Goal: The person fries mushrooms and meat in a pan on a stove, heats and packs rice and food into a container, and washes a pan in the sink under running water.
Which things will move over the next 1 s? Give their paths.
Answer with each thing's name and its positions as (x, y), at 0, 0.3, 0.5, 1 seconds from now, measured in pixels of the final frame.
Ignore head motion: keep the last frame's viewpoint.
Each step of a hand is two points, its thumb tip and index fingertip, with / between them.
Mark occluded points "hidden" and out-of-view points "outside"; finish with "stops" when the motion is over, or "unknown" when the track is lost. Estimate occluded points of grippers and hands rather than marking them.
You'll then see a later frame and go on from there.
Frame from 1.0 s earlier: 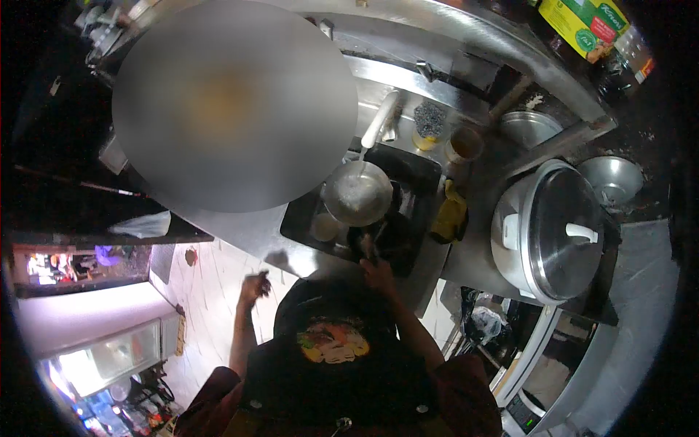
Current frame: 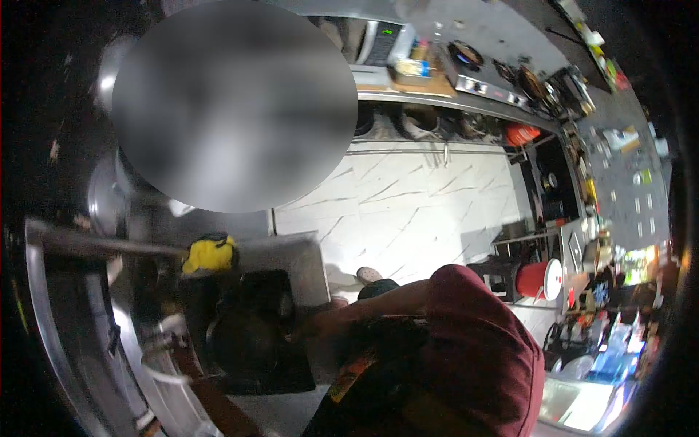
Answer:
steel frying pan with wooden handle: (247, 341) (291, 289) (356, 227) (505, 121)
left hand: (186, 338)/(176, 334) (190, 324)/(175, 318) (251, 274)/(234, 267) (411, 183)/(401, 183)
right hand: (315, 348)/(299, 340) (368, 311)/(354, 305) (420, 275)/(407, 268) (520, 166)/(522, 174)

